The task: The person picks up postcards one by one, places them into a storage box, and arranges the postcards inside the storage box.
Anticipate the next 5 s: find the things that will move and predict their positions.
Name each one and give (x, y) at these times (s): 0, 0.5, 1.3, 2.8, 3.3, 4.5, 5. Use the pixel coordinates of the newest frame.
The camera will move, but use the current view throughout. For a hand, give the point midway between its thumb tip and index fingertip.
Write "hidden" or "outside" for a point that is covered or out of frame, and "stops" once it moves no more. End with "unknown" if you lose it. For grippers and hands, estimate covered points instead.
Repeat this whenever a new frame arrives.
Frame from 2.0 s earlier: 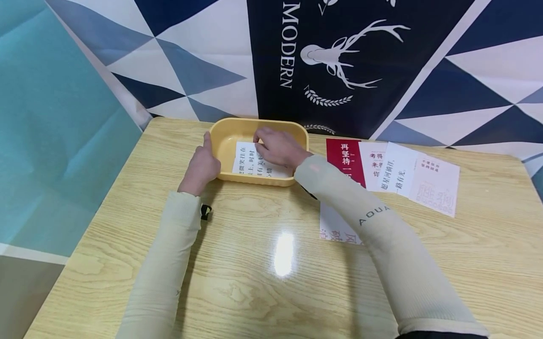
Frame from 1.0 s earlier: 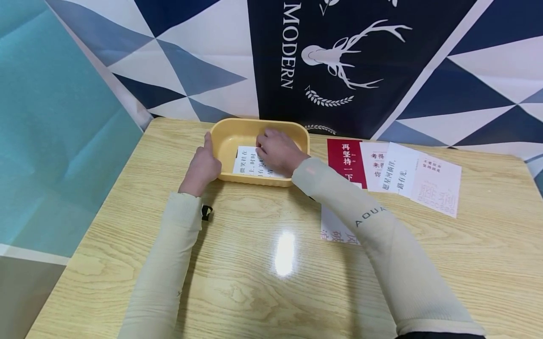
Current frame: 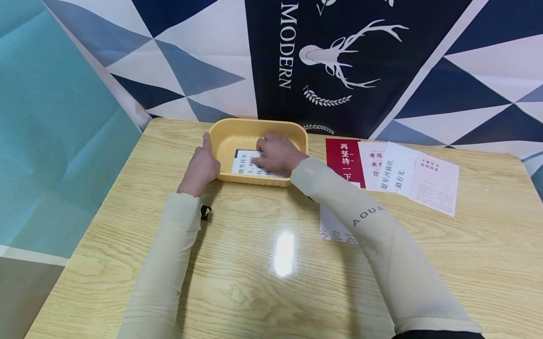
white postcard with red patterned edge: (337, 220) (337, 220) (337, 220) (337, 220) (337, 220) (347, 212) (347, 211)
right hand: (265, 158) (265, 160) (280, 149) (371, 167) (377, 185) (367, 191) (367, 191)

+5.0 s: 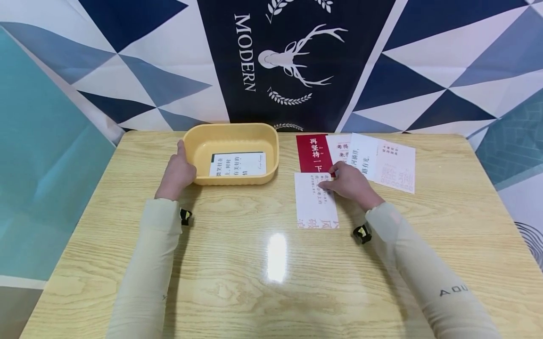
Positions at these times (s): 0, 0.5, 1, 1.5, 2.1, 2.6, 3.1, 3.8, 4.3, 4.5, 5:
white postcard with red patterned edge: (316, 200) (317, 199) (328, 199) (335, 194) (342, 188) (334, 183) (325, 177) (307, 169) (295, 161) (288, 156) (275, 150)
right hand: (336, 181) (338, 177) (339, 173) (342, 171) (344, 164) (334, 158) (321, 154) (301, 146) (286, 139) (279, 134) (265, 128)

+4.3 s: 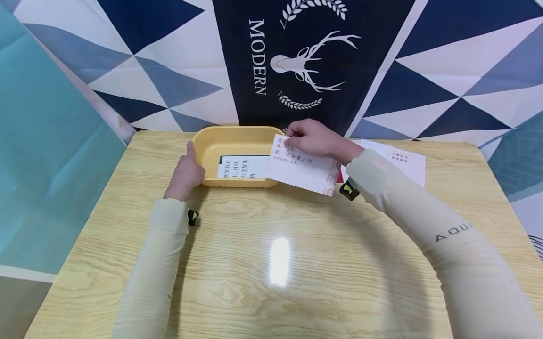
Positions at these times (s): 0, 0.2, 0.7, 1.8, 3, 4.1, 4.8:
white postcard with red patterned edge: (304, 165) (297, 160) (284, 153) (256, 146) (247, 152) (243, 162) (243, 164)
right hand: (295, 143) (289, 138) (275, 132) (248, 126) (239, 134) (236, 150) (237, 153)

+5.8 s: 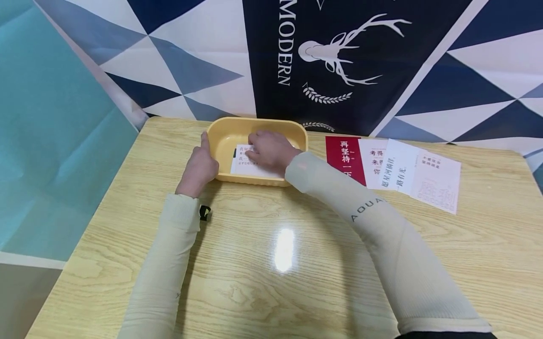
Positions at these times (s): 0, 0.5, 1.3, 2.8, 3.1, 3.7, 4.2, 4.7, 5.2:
right hand: (258, 150) (260, 152) (262, 158) (294, 135) (309, 133) (330, 133) (357, 135) (384, 134) (415, 139)

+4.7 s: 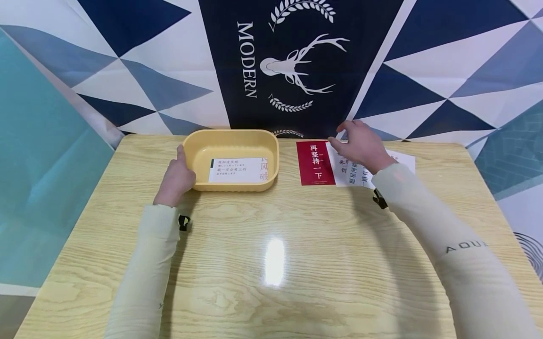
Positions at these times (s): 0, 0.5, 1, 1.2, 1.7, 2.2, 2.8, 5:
pale pink postcard with small red heading: (405, 163) (405, 163) (405, 163) (405, 163) (394, 174) (394, 175) (393, 174) (404, 175)
right hand: (344, 136) (372, 139) (394, 145) (402, 149) (414, 165) (410, 171) (409, 166) (424, 157)

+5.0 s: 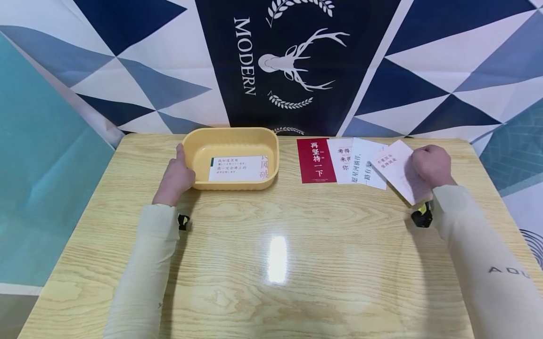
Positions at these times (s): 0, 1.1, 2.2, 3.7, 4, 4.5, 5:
pale pink postcard with small red heading: (406, 172) (393, 171) (379, 168) (351, 158) (345, 156) (334, 154) (321, 154)
right hand: (427, 154) (401, 147) (376, 144) (347, 137) (341, 135) (330, 132) (317, 132)

